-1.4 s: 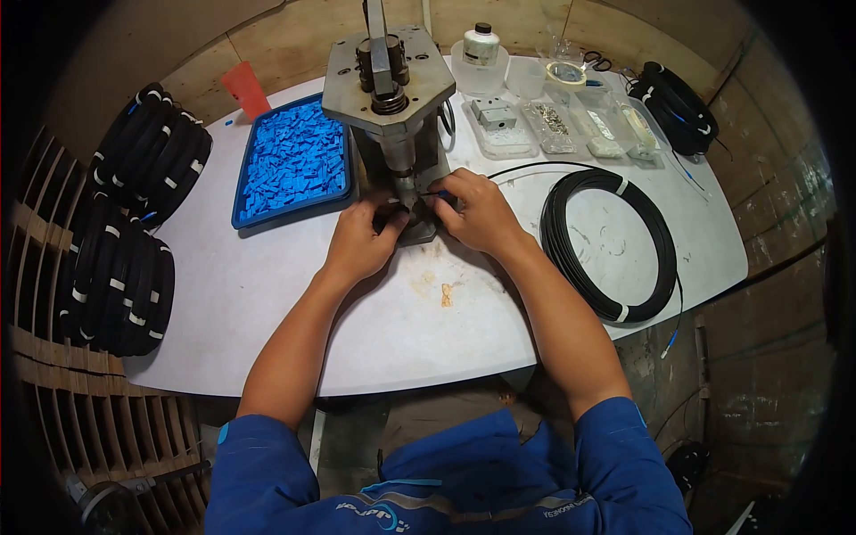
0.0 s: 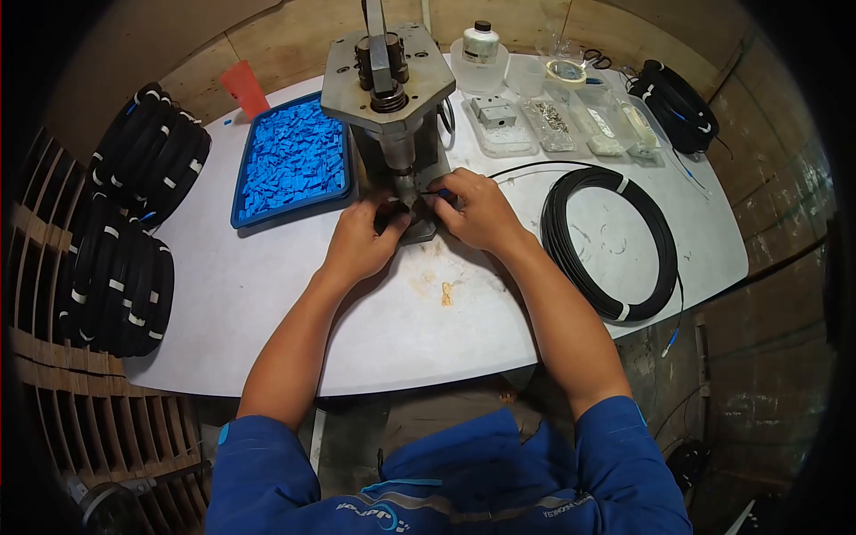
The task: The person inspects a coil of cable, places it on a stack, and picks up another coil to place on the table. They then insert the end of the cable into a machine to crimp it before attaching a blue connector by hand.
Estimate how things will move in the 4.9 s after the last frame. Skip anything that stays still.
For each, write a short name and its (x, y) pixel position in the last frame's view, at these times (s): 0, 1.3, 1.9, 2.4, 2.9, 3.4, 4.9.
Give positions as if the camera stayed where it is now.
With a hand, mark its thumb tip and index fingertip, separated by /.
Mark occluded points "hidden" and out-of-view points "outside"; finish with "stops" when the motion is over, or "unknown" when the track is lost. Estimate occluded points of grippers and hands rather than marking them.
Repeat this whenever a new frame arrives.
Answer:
right hand: (434, 202)/(435, 190) (436, 203)/(437, 197) (438, 210)/(439, 205) stops

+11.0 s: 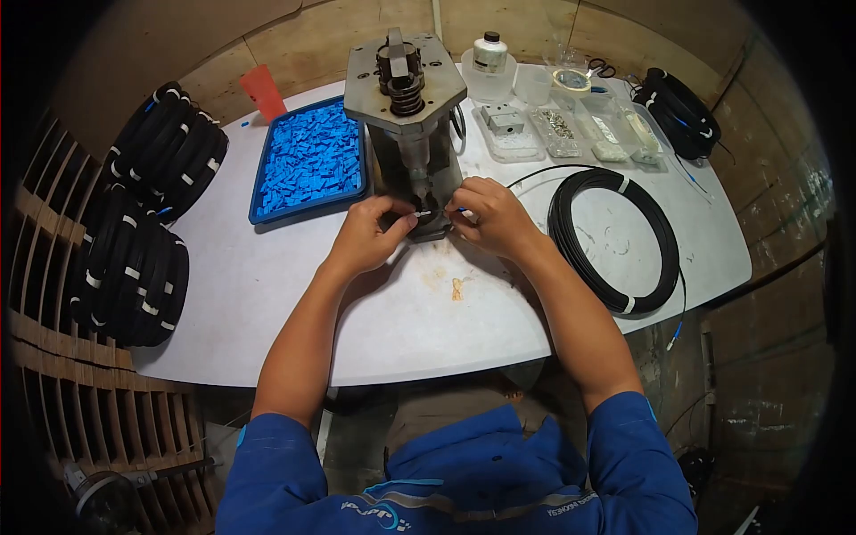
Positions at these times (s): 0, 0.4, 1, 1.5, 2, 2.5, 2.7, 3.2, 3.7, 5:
black coiled cable with connector end: (441, 210) (440, 210) (440, 212) (438, 210) (438, 210) (440, 209) (438, 210) (441, 210) (442, 207) (565, 135)
left hand: (412, 219)/(409, 212) (412, 215)/(409, 210) (415, 217)/(411, 208) (411, 218)/(409, 210) (412, 216)/(408, 212) (414, 218)/(409, 211) (414, 218)/(410, 210) (415, 220)/(410, 212) (417, 219)/(411, 209) (572, 112)/(571, 123)
right hand: (454, 219)/(456, 212) (450, 217)/(453, 209) (450, 217)/(450, 210) (448, 216)/(450, 208) (449, 217)/(451, 207) (451, 216)/(454, 208) (449, 216)/(454, 207) (449, 217)/(452, 208) (451, 214)/(453, 206) (562, 138)/(558, 140)

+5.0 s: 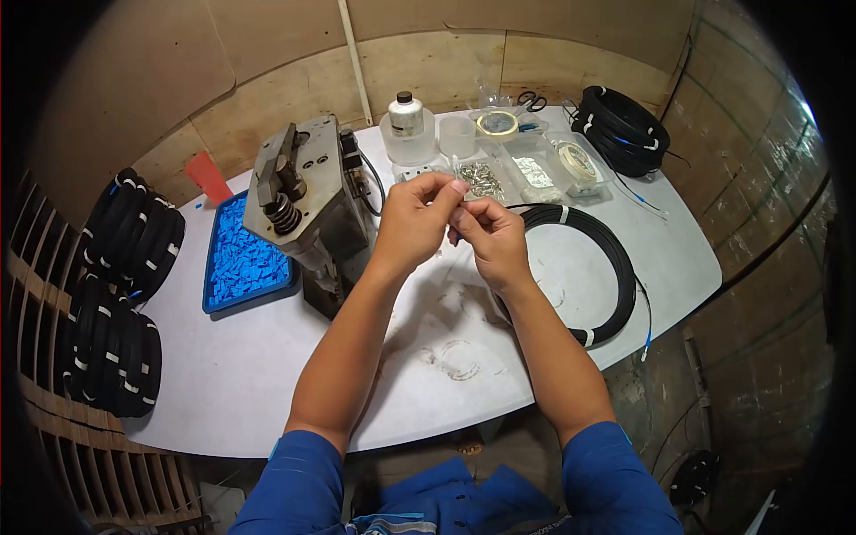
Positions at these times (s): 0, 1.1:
black coiled cable with connector end: (457, 207) (438, 207)
left hand: (459, 182)/(464, 192) (435, 167)/(445, 173)
right hand: (455, 211)/(452, 213) (437, 232)/(439, 226)

